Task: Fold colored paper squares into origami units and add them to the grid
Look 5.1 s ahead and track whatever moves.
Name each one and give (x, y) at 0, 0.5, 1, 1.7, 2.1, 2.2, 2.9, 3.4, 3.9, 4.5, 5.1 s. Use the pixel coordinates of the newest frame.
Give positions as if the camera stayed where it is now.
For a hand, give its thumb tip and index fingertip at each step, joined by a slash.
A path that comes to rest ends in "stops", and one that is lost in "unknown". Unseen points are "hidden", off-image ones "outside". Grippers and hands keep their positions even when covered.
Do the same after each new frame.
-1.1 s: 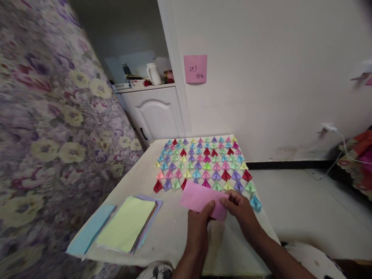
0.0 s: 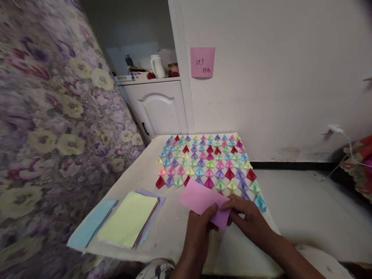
pink origami paper: (206, 203) (208, 201) (210, 199) (209, 199) (217, 189) (219, 190) (198, 223) (200, 226) stops
left hand: (217, 204)/(217, 206) (217, 205)/(218, 211) (218, 205)/(224, 222) (220, 205)/(223, 218) (212, 203)/(205, 195) (217, 206)/(212, 197) (202, 236)/(206, 235) (205, 243)/(208, 242) (202, 234)/(202, 240) (205, 247)/(211, 245) (204, 234)/(204, 241)
right hand: (228, 211)/(220, 211) (230, 208)/(226, 209) (232, 201)/(237, 208) (230, 201)/(238, 208) (234, 194)/(240, 202) (234, 196)/(239, 203) (220, 229)/(219, 232) (222, 241)/(221, 247) (221, 237)/(222, 241) (221, 242)/(216, 245) (223, 236)/(226, 243)

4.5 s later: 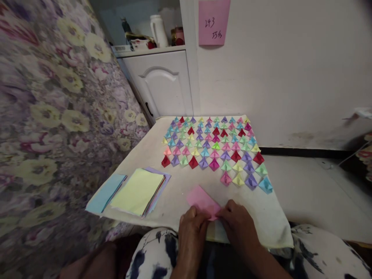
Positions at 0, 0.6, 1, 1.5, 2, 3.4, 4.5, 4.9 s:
pink origami paper: (203, 202) (204, 200) (203, 199) (203, 203) (198, 203) (207, 167) (205, 170) (205, 170)
left hand: (207, 219)/(212, 218) (206, 208)/(206, 214) (206, 207)/(205, 212) (195, 204)/(186, 196) (192, 208)/(186, 199) (216, 170)/(221, 179) (216, 172)/(214, 190) (217, 173)/(212, 189)
right hand: (222, 216)/(217, 218) (224, 211)/(227, 217) (224, 209)/(229, 215) (225, 210)/(227, 214) (224, 219)/(219, 223) (224, 169)/(228, 172) (226, 169)/(228, 165) (228, 169)/(229, 165)

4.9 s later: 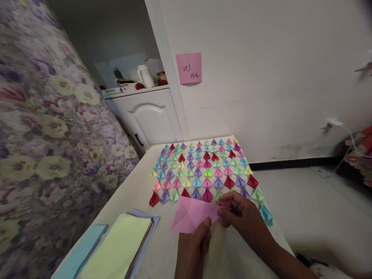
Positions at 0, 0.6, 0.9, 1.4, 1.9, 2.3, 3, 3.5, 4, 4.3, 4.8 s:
pink origami paper: (195, 215) (192, 214) (193, 211) (191, 211) (195, 204) (193, 207) (206, 214) (207, 213) (209, 218) (210, 221) (213, 232)
left hand: (209, 217)/(205, 239) (204, 217)/(199, 240) (209, 218)/(208, 244) (208, 219)/(210, 244) (199, 216)/(199, 230) (198, 217)/(200, 222) (215, 222)/(212, 239) (212, 221)/(213, 232) (198, 215)/(201, 222) (196, 213)/(203, 216) (206, 216)/(210, 219)
right hand: (220, 209)/(221, 203) (223, 206)/(225, 210) (216, 215)/(224, 224) (214, 217)/(222, 228) (219, 212)/(226, 222) (217, 215)/(225, 225) (218, 215)/(222, 222) (217, 216)/(223, 221) (217, 219)/(225, 224) (216, 222)/(225, 227) (215, 230)/(222, 233)

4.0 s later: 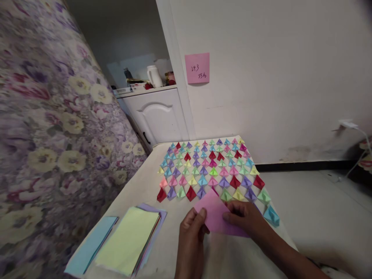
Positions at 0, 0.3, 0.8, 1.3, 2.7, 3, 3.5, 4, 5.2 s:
pink origami paper: (216, 214) (217, 217) (220, 227) (219, 205) (215, 217) (214, 213) (212, 208) stops
left hand: (205, 210)/(208, 217) (204, 208)/(210, 211) (213, 211)/(217, 214) (215, 216)/(217, 212) (212, 238)/(216, 228) (214, 239)/(219, 232) (216, 234)/(217, 229) (215, 221)/(191, 201) (218, 218)/(206, 205)
right hand: (224, 215)/(231, 221) (223, 218)/(231, 223) (222, 225)/(228, 229) (227, 208)/(233, 215) (229, 224)/(224, 220) (230, 224)/(227, 225) (227, 219)/(240, 223) (227, 214)/(236, 220) (228, 209)/(230, 194)

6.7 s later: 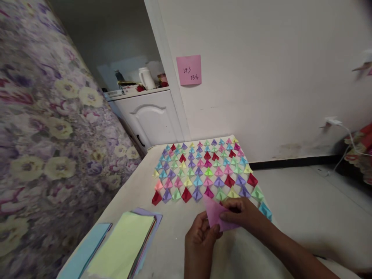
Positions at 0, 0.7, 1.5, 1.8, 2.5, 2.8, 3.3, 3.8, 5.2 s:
pink origami paper: (217, 215) (216, 217) (216, 221) (212, 216) (204, 210) (205, 210) (205, 211) (206, 211) (221, 227)
left hand: (221, 224)/(216, 212) (224, 224)/(225, 237) (221, 224)/(223, 233) (214, 221)/(215, 233) (207, 216)/(210, 229) (208, 216)/(210, 229) (208, 216)/(210, 226) (210, 216)/(211, 229) (205, 215)/(208, 226)
right hand: (222, 215)/(224, 221) (222, 216)/(231, 223) (221, 221)/(227, 226) (220, 211)/(223, 214) (213, 221)/(217, 225) (220, 212)/(225, 216) (214, 213)/(217, 216) (227, 202)/(231, 209) (226, 223)/(229, 226)

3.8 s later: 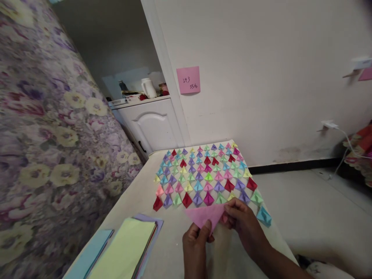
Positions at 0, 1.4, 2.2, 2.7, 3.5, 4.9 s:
pink origami paper: (206, 215) (220, 231) (218, 226) (216, 242) (208, 240) (208, 241)
left hand: (210, 220)/(211, 233) (204, 219)/(207, 230) (220, 230)/(220, 223) (240, 247)/(245, 258) (226, 241)/(226, 223) (232, 239)/(233, 222)
right hand: (226, 206)/(230, 213) (225, 227)/(228, 230) (227, 226)/(229, 228) (228, 239)/(226, 238) (228, 229)/(221, 227) (230, 235)/(216, 235)

